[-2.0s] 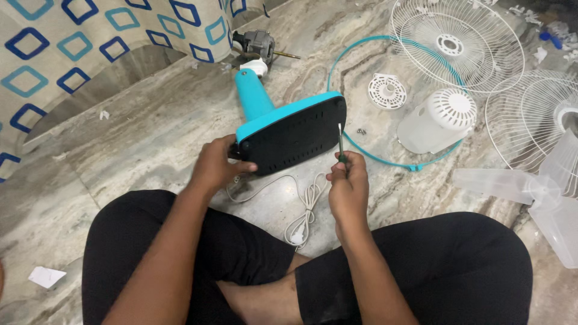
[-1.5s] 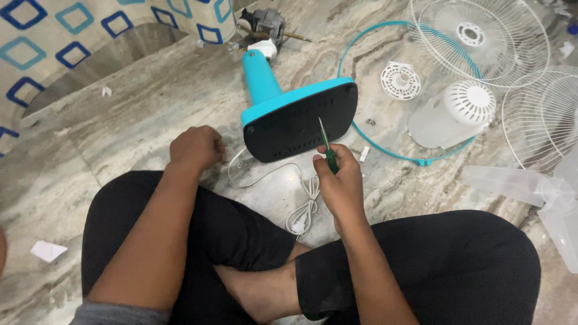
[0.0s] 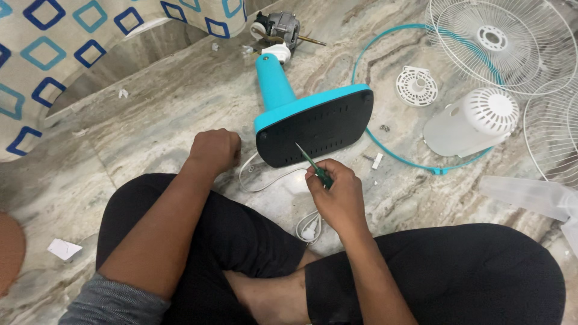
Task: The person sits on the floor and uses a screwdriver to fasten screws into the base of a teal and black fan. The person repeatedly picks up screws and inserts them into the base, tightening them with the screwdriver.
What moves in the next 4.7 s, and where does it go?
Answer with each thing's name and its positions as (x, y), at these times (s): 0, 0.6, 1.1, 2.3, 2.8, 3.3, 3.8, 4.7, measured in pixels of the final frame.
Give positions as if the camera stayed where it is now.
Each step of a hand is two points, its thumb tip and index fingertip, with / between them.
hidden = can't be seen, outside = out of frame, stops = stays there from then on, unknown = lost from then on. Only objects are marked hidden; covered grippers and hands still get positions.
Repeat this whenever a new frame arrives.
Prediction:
green-handled screwdriver: (316, 169) (317, 168) (318, 168) (337, 168) (326, 183) (323, 170) (319, 170) (319, 167)
left hand: (232, 161)/(232, 160) (233, 157)/(234, 154) (236, 153)/(238, 151) (284, 172)/(285, 166) (263, 186)/(263, 168) (243, 158)/(237, 153) (252, 157)/(246, 156) (262, 172)/(263, 162)
right hand: (308, 173)/(309, 175) (310, 174)/(312, 176) (311, 173)/(312, 175) (328, 174)/(332, 179) (320, 195)/(325, 187) (316, 181)/(318, 175) (311, 178)/(313, 172) (308, 175)/(315, 152)

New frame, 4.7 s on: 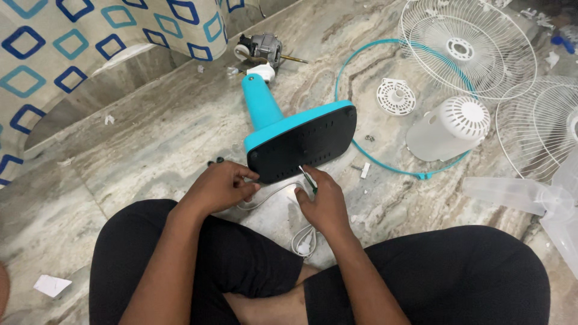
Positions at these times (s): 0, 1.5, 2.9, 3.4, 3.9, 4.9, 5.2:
green-handled screwdriver: (310, 181) (333, 173) (312, 177) (310, 178) stops
left hand: (254, 189)/(255, 178) (220, 151)/(218, 147) (246, 169)/(235, 174) (240, 180)/(239, 175) (230, 172)/(222, 162) (222, 158)/(218, 150) (222, 161)/(222, 151)
right hand: (299, 189)/(305, 166) (318, 180)/(320, 161) (305, 184)/(299, 177) stops

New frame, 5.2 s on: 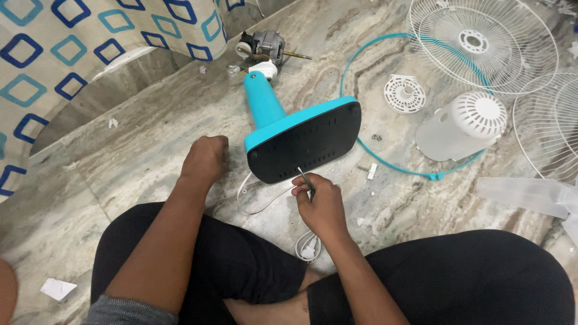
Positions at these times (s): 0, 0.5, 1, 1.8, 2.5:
green-handled screwdriver: (307, 182) (304, 181) (311, 182) (326, 182) (326, 183)
small metal screw: hidden hidden (276, 186) (295, 179) (297, 179)
left hand: (221, 164)/(221, 154) (221, 155)/(199, 153) (278, 186)/(250, 181) (293, 182)/(295, 176) (264, 192)/(264, 182)
right hand: (303, 190)/(295, 183) (298, 189)/(292, 182) (282, 185)/(278, 187) (301, 174)/(296, 177) (301, 179)/(299, 178)

